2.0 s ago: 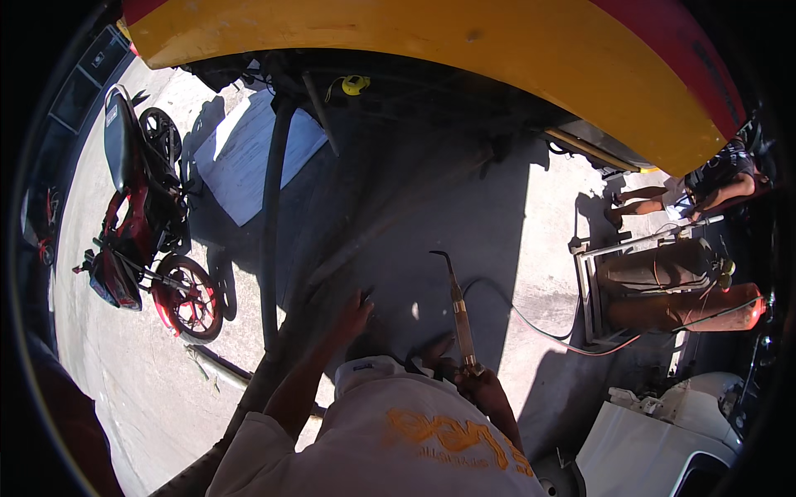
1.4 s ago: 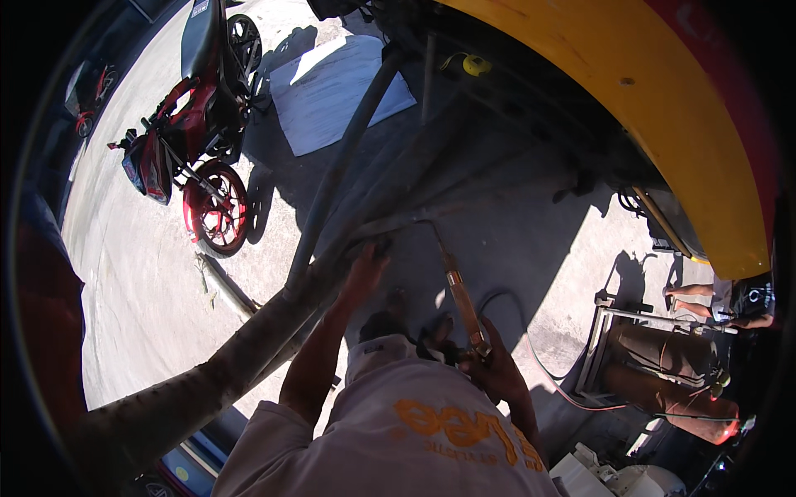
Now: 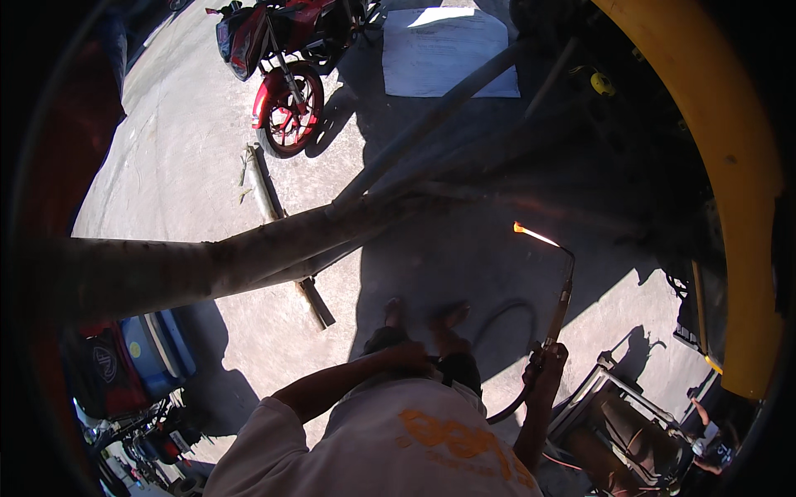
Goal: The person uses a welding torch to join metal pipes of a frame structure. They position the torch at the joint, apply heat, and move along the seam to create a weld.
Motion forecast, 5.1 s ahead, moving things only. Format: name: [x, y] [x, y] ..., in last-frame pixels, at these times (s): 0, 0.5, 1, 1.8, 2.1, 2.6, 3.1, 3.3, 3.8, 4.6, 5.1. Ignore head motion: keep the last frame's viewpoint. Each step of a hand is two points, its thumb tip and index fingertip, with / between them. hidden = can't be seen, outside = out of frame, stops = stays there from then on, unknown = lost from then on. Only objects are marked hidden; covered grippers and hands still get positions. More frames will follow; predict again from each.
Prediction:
brass gas torch with hose: [560, 313] [545, 360] [573, 322] [574, 227] [520, 220] [480, 231] [435, 259] [426, 264] [422, 265] [383, 260] [377, 256]
small black lighter: hidden hidden hidden hidden hidden [281, 248] [402, 292] [416, 300] [411, 304] [392, 296] [387, 293]
left hand: [432, 372]/[421, 366] [398, 408]/[398, 402] [415, 412]/[407, 406] [393, 340]/[390, 337] [317, 262]/[314, 255] [279, 241]/[275, 235] [403, 291]/[405, 282] [419, 301]/[423, 289] [411, 308]/[419, 293] [396, 302]/[401, 288] [392, 294]/[397, 288]
right hand: [555, 345]/[551, 345] [538, 390]/[526, 392] [567, 350]/[560, 350] [562, 260]/[562, 257] [511, 248]/[512, 247] [472, 267]/[474, 265] [435, 294]/[437, 289] [429, 299]/[432, 294] [420, 301]/[425, 296] [396, 300]/[394, 291] [390, 298]/[390, 291]

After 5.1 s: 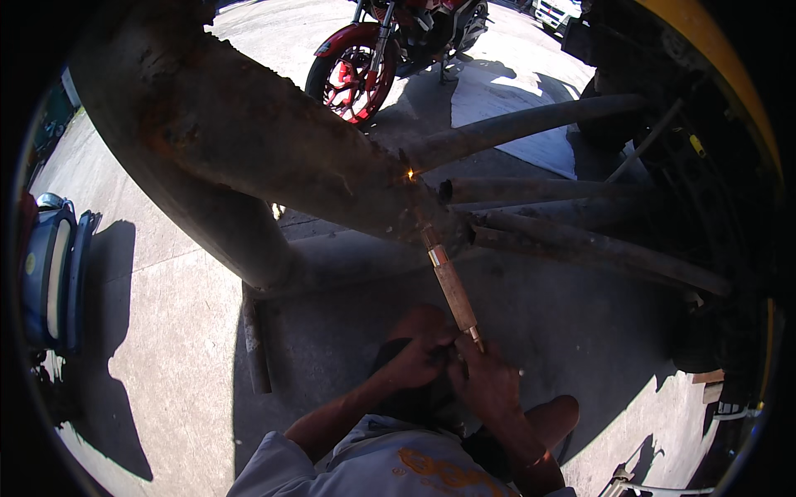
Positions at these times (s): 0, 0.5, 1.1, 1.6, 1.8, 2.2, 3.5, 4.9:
brass gas torch with hose: [448, 276] [444, 276] [443, 278] [440, 276] [440, 276] [438, 278] [457, 266] [467, 254]
small black lighter: [439, 353] [433, 354] [429, 353] [399, 289] [400, 286] [401, 289] [425, 286] [455, 268]
left hand: [445, 357]/[465, 346] [439, 359]/[461, 347] [435, 361]/[459, 344] [424, 286]/[434, 279] [429, 282]/[438, 279] [431, 285]/[439, 282] [459, 278]/[460, 265] [475, 265]/[474, 261]
right hand: [452, 361]/[457, 346] [446, 361]/[453, 347] [443, 360]/[450, 349] [440, 361]/[448, 346] [439, 361]/[447, 347] [440, 362]/[447, 349] [478, 336]/[484, 325] [481, 337]/[487, 326]

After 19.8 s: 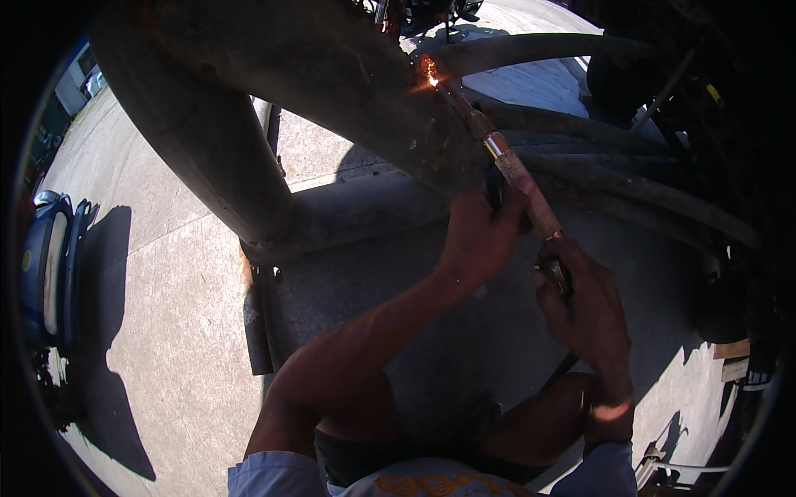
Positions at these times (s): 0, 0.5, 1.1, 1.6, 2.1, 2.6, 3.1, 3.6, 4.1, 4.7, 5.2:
brass gas torch with hose: [509, 164] [508, 165] [509, 165] [508, 164] [507, 162] [508, 163] [506, 161] [506, 162] [504, 162] [501, 175] [475, 184]
small black lighter: [494, 186] [495, 187] [495, 187] [491, 184] [488, 182] [485, 183] [483, 181] [482, 181] [484, 181] [475, 166] [434, 177]
left hand: [529, 181]/[524, 186] [528, 176]/[524, 194] [529, 182]/[524, 190] [529, 180]/[524, 181] [524, 172]/[523, 186] [523, 176]/[522, 181] [522, 176]/[518, 174] [522, 179]/[518, 182] [521, 175]/[517, 189] [514, 164]/[508, 187] [480, 181]/[483, 200]
right hand: [542, 280]/[546, 250] [543, 282]/[546, 251] [535, 281]/[547, 250] [533, 277]/[545, 248] [533, 274]/[544, 246] [533, 275]/[542, 242] [531, 273]/[541, 240] [528, 275]/[540, 247] [526, 274]/[537, 243] [519, 284]/[529, 258] [488, 308]/[501, 278]

